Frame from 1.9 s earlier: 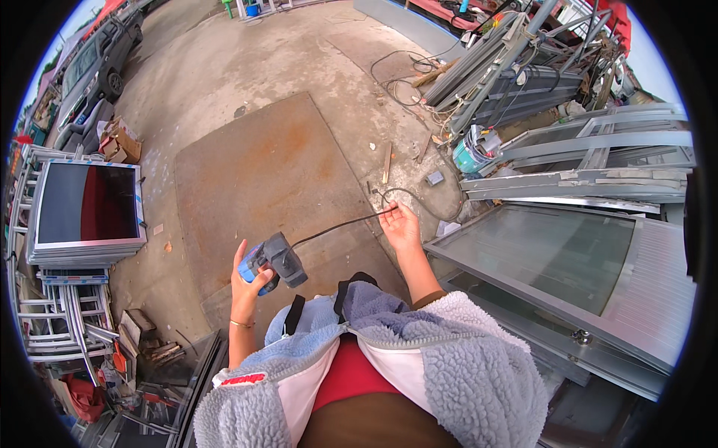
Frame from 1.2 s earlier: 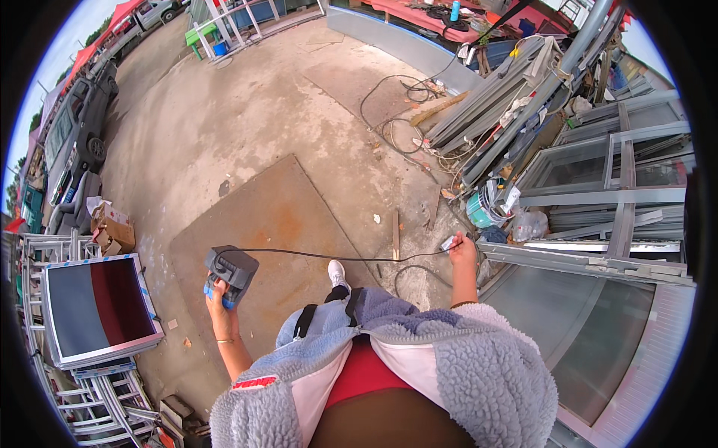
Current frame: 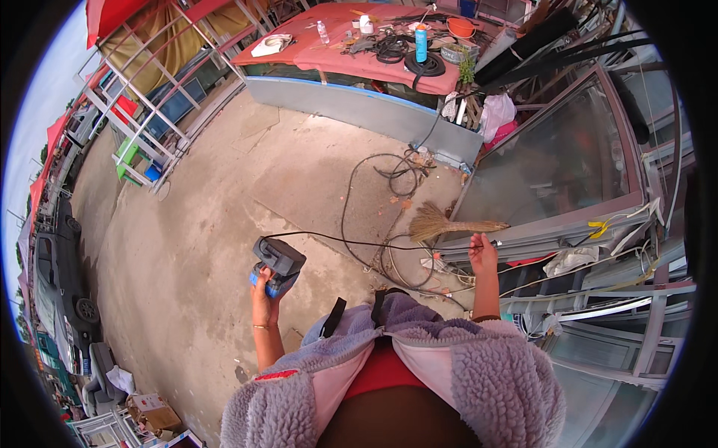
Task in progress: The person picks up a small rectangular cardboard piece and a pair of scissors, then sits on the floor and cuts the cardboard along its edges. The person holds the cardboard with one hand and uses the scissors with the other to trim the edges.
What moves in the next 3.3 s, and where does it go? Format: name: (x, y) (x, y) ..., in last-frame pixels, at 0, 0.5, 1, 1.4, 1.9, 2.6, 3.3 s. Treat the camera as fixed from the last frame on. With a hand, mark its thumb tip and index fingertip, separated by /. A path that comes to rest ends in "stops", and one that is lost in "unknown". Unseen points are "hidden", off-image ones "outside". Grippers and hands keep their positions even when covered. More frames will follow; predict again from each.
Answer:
black corded charger with blue battery: (277, 265) (303, 109) (326, 49) (363, 28) (368, 22) (332, 27) (314, 24)
white power strip: hidden hidden (449, 96) (449, 96) (440, 92) (393, 22) outside
left hand: (263, 272)/(271, 261) (283, 126)/(286, 128) (309, 60)/(312, 66) (348, 37)/(350, 43) (357, 31)/(357, 37) (327, 36)/(331, 40) (306, 33)/(310, 38)
right hand: (485, 232)/(479, 233) (467, 138)/(463, 143) (461, 103)/(458, 104) (462, 125)/(461, 134) (465, 123)/(467, 132) (431, 51)/(432, 55) (388, 28)/(391, 30)

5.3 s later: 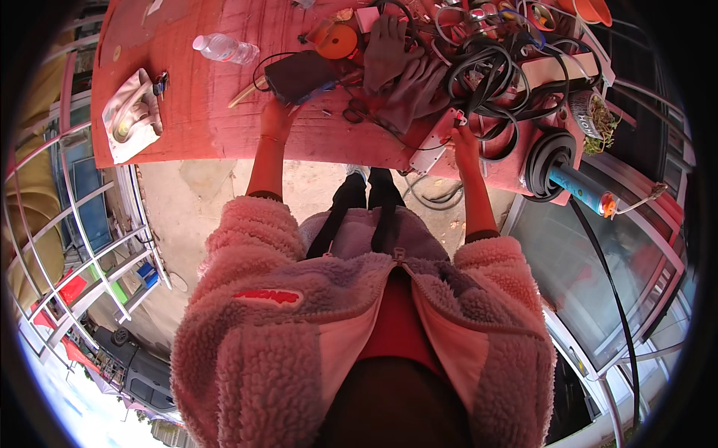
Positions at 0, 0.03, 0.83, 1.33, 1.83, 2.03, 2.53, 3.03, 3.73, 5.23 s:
black corded charger with blue battery: (301, 76) (300, 76) (290, 80) (290, 80) (290, 80) (290, 80) (290, 80) (298, 74) (309, 102) (342, 106)
white power strip: (435, 141) (435, 141) (442, 130) (433, 45) (411, 33) (412, 35) (413, 35) (410, 44) (412, 38) (412, 38)
left hand: (279, 95)/(288, 87) (276, 99)/(285, 91) (428, 164)/(420, 141) (421, 66)/(424, 66) (397, 45)/(410, 47) (396, 46)/(410, 50) (399, 50)/(414, 54) (302, 84)/(280, 64) (277, 108)/(298, 102) (327, 144)/(284, 108)
right hand: (453, 129)/(448, 133) (453, 129)/(448, 132) (470, 128)/(463, 127) (486, 10)/(473, 18) (432, 24)/(442, 24) (432, 23)/(437, 22) (429, 26)/(427, 24) (402, 21)/(406, 15) (396, 115)/(396, 112) (384, 99)/(371, 87)

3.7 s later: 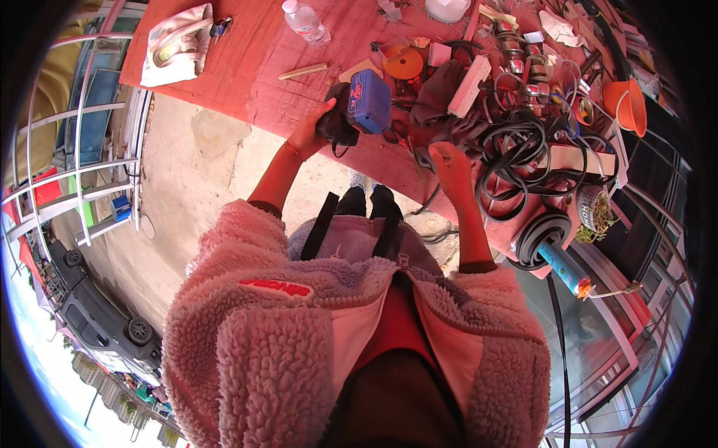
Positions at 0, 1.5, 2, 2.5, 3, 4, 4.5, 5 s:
black corded charger with blue battery: (359, 106) (393, 123) (401, 125) (381, 142) (372, 150) (361, 87) (369, 90) (369, 90)
black-handled scissors: (425, 159) hidden hidden hidden hidden hidden (390, 133) (379, 134)
left hand: (330, 99)/(349, 102) (370, 152)/(342, 103) (363, 129)/(379, 94) (350, 136)/(373, 111) (329, 120)/(335, 117) (340, 97)/(341, 88) (336, 124)/(335, 112) (343, 158)/(346, 150)
right hand: (432, 150)/(432, 147) (433, 133)/(424, 117) (422, 157)/(445, 112) (391, 164)/(411, 134) (377, 170)/(400, 137) (365, 109)/(381, 79) (387, 141)/(398, 130) (382, 137)/(387, 129)

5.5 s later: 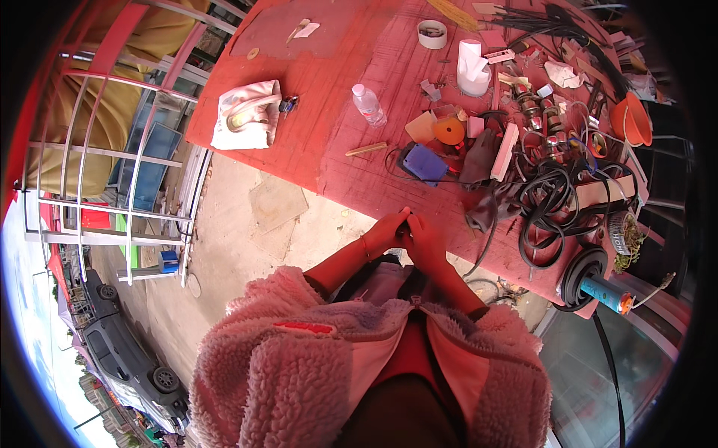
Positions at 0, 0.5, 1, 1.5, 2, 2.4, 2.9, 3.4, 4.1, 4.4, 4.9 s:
black-handled scissors: (405, 230) (459, 232) (507, 299) (501, 301) (492, 279) (486, 282) (487, 292) (481, 299) (459, 374) (421, 425) (402, 446)
small brown cardboard piece: (421, 127) (421, 127) (421, 127) (421, 127) (421, 127) (421, 127) (421, 127) (424, 129) (510, 290) (476, 396) (483, 435)
left hand: (405, 207)/(418, 225) (455, 244)/(463, 222) (494, 307)/(505, 295) (495, 298)/(504, 287) (492, 285)/(499, 286) (485, 268)/(487, 270) (404, 126)/(404, 127) (406, 127)/(403, 128) (484, 259)/(483, 256) (473, 362)/(474, 360) (488, 413)/(488, 411)
right hand: (407, 230)/(407, 219) (459, 247)/(456, 242) (508, 301)/(509, 286) (498, 306)/(503, 303) (494, 294)/(492, 289) (478, 285)/(488, 276) (480, 293)/(493, 284) (479, 297)/(490, 289) (461, 379)/(453, 375) (417, 426)/(416, 423) (398, 447)/(398, 446)

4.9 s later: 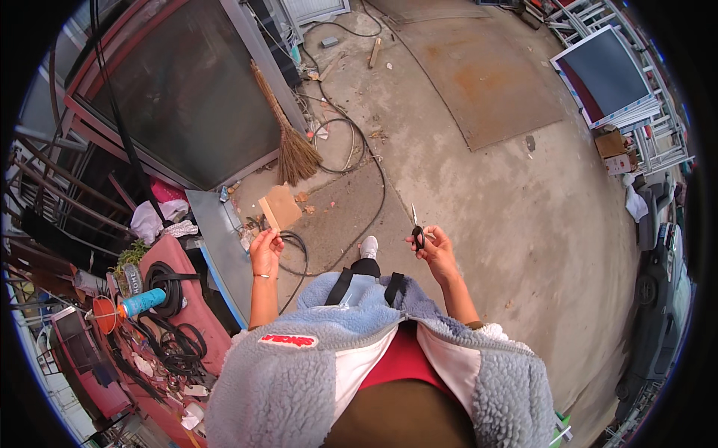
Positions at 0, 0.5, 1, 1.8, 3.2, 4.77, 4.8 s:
black-handled scissors: (417, 233) (458, 118) (474, 60) (481, 37) outside outside outside
small brown cardboard piece: (280, 208) (420, 74) (378, 1) outside outside outside outside
left hand: (272, 232)/(273, 232) (396, 99)/(395, 100) (363, 20)/(362, 21) outside outside outside outside
right hand: (423, 237)/(424, 237) (478, 278)/(472, 284) (479, 58)/(474, 65) (478, 34)/(480, 38) outside outside outside

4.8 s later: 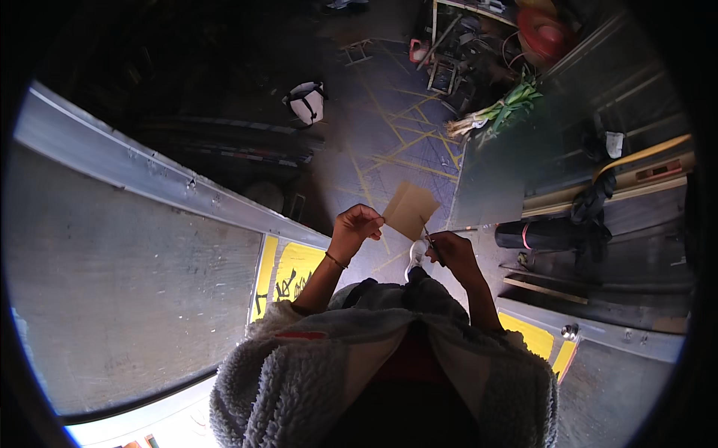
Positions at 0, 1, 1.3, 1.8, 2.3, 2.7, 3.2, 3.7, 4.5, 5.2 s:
black-handled scissors: (432, 243) (395, 60) (393, 37) (355, 13) outside outside (284, 4) (270, 23) (319, 55) (320, 66)
small brown cardboard piece: (409, 211) (313, 51) (325, 29) (275, 27) (291, 4) (279, 7) outside (259, 26) (309, 62) (313, 74)
left hand: (378, 225)/(377, 223) (302, 63)/(300, 62) (314, 37)/(313, 36) (274, 35)/(273, 34) (287, 10)/(286, 10) (282, 10)/(281, 10) (279, 3)/(279, 2) (268, 25)/(268, 25) (317, 57)/(318, 58) (321, 69)/(321, 71)
right hand: (429, 254)/(427, 242) (399, 59)/(398, 63) (392, 36)/(395, 38) (358, 13)/(357, 14) outside outside (285, 1)/(282, 5) (267, 19)/(270, 22) (325, 43)/(327, 44) (350, 44)/(351, 44)

